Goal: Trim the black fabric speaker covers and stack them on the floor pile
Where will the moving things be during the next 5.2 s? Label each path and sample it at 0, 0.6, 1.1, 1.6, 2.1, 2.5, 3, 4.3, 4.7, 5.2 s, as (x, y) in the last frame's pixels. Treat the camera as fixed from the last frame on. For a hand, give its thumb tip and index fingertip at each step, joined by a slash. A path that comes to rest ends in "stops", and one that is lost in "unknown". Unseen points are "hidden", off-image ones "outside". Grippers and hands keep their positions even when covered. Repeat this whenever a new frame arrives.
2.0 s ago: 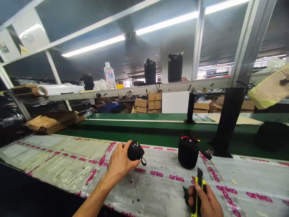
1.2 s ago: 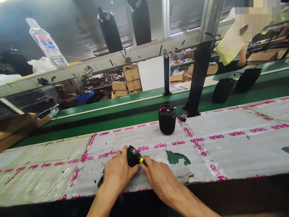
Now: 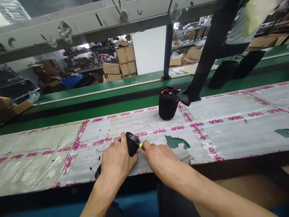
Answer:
yellow and black utility knife: (142, 146) (150, 131) (146, 142) (139, 143) (139, 143) (139, 143) (139, 144) (154, 140) (147, 148) (144, 149)
black fabric-covered speaker: (124, 150) (123, 146) (125, 149) (125, 149) (125, 150) (126, 150) (128, 150) (128, 151) stops
right hand: (147, 152)/(146, 150) (146, 138)/(147, 140) (146, 145)/(146, 147) (139, 147)/(141, 147) (139, 147)/(140, 147) (139, 147)/(140, 145) (140, 147)/(140, 145) (153, 145)/(151, 146) (147, 152)/(147, 152) (144, 153)/(145, 152)

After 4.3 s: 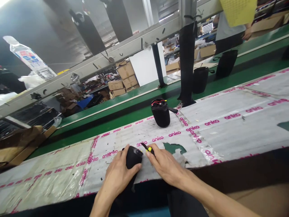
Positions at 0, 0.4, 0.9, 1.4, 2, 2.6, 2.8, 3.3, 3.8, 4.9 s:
yellow and black utility knife: (150, 149) (146, 157) (144, 158) (144, 158) (141, 156) (163, 116) (160, 109) (149, 136) (155, 150) (154, 158)
black fabric-covered speaker: (131, 162) (133, 162) (134, 162) (135, 162) (132, 161) (99, 144) stops
black fabric-covered speaker: (160, 113) (160, 113) (160, 113) (160, 113) (160, 113) (160, 113) (159, 116) (133, 154) (139, 163) (141, 161)
left hand: (137, 163)/(128, 145) (137, 164)/(129, 146) (138, 163)/(128, 146) (139, 163)/(129, 146) (136, 163)/(126, 147) (102, 137)/(84, 137) (102, 141)/(79, 142) (145, 160)/(128, 133) (142, 167)/(130, 148) (145, 164)/(134, 148)
right hand: (149, 154)/(149, 155) (145, 161)/(147, 161) (144, 162)/(146, 161) (147, 162)/(147, 159) (143, 158)/(145, 158) (159, 120)/(159, 114) (159, 113)/(157, 108) (140, 143)/(143, 138) (153, 154)/(153, 153) (157, 162)/(158, 163)

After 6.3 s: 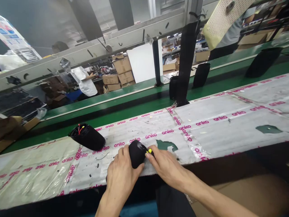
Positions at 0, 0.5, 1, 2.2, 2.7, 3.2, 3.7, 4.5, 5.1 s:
yellow and black utility knife: (150, 151) (148, 153) (149, 153) (140, 149) (131, 157) (129, 157) (127, 157) (139, 170) (142, 165)
black fabric-covered speaker: (131, 158) (132, 160) (135, 158) (122, 163) (117, 169) (116, 169) (117, 166) (108, 171) (117, 173)
left hand: (138, 162)/(129, 147) (140, 162)/(130, 145) (141, 159)/(133, 141) (133, 153)/(127, 135) (124, 156)/(106, 142) (123, 154)/(103, 141) (126, 153)/(103, 144) (110, 151)/(89, 148) (120, 157)/(101, 146)
right hand: (149, 154)/(151, 156) (149, 156)/(150, 158) (150, 157)/(152, 157) (141, 154)/(141, 151) (133, 162)/(132, 160) (134, 163)/(130, 160) (141, 167)/(131, 161) (138, 176)/(135, 167) (138, 168)/(136, 163)

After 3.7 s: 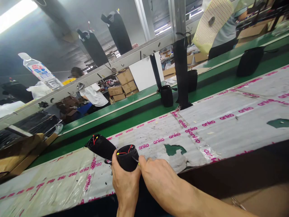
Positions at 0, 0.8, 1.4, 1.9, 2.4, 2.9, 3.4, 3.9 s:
yellow and black utility knife: (139, 162) (150, 172) (153, 168) (149, 166) (150, 166) (150, 167) (150, 166) (153, 166)
black fabric-covered speaker: (130, 171) (123, 176) (132, 177) (139, 183) (139, 183) (140, 183) (142, 182) (135, 189)
left hand: (137, 158)/(116, 151) (123, 157)/(104, 155) (132, 161)/(114, 153) (143, 167)/(127, 153) (144, 166)/(127, 154) (146, 167)/(128, 154) (148, 167)/(131, 154) (139, 169)/(125, 157)
right hand: (153, 170)/(142, 166) (150, 178)/(146, 170) (149, 171)/(148, 167) (150, 169)/(149, 170) (151, 172)/(151, 170) (151, 171)/(151, 171) (154, 170)/(152, 168) (149, 168)/(147, 165)

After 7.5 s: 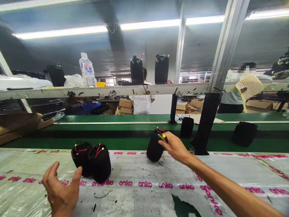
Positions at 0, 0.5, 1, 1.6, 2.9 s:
yellow and black utility knife: (164, 137) (167, 186) (170, 202) (165, 204) (163, 197)
black fabric-covered speaker: (156, 146) (146, 208) (154, 208) (153, 207) (157, 204)
left hand: (82, 165)/(60, 160) (151, 210)/(139, 170) (153, 210)/(144, 179) (154, 211)/(143, 179) (156, 207)/(144, 177)
right hand: (161, 140)/(161, 139) (159, 190)/(157, 181) (171, 208)/(169, 206) (166, 211)/(167, 212) (166, 207)/(165, 202)

